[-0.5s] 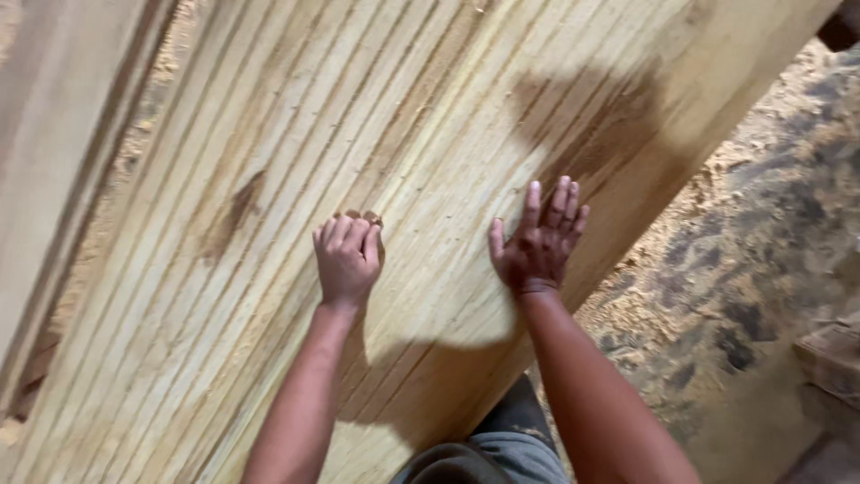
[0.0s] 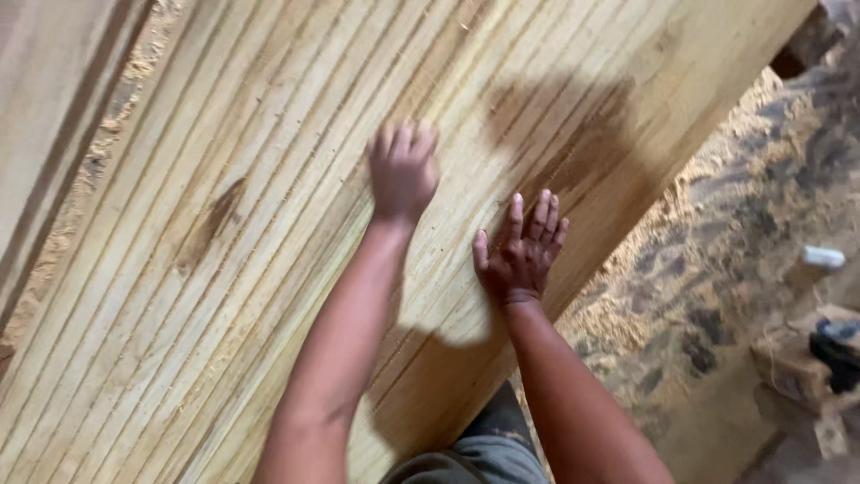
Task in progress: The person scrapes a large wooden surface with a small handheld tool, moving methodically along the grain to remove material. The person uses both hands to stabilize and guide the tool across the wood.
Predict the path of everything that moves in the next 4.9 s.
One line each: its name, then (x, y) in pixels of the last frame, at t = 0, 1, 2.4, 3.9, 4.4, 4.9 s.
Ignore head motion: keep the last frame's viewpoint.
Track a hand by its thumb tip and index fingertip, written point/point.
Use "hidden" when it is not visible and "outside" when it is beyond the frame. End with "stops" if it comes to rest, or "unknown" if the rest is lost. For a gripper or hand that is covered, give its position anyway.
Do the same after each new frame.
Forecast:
small brown scraping tool: (337, 244) (314, 276) (391, 152) (395, 128) (384, 139) (377, 159)
left hand: (420, 155)/(426, 148) (328, 274)/(323, 280) (399, 161)/(398, 159) (405, 137)/(404, 136) (398, 151)/(395, 145) (391, 160)/(385, 155)

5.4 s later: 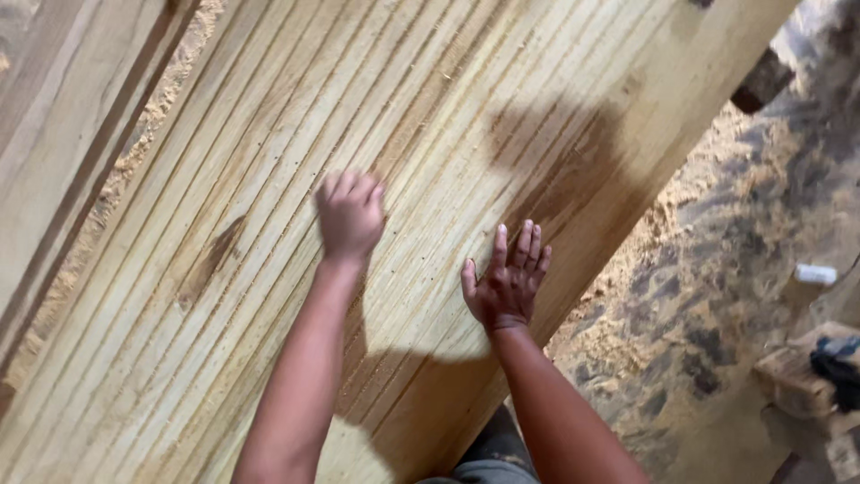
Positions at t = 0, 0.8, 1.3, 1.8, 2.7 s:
small brown scraping tool: (368, 177) (396, 134) (414, 107) (376, 179) (476, 33)
left hand: (384, 182)/(379, 180) (402, 152)/(394, 155) (426, 118)/(420, 117) (393, 179)/(387, 184) (482, 52)/(478, 52)
right hand: (470, 261)/(504, 226) (469, 264)/(502, 229) (465, 263)/(501, 228) (468, 263)/(503, 230) (546, 125)/(584, 88)

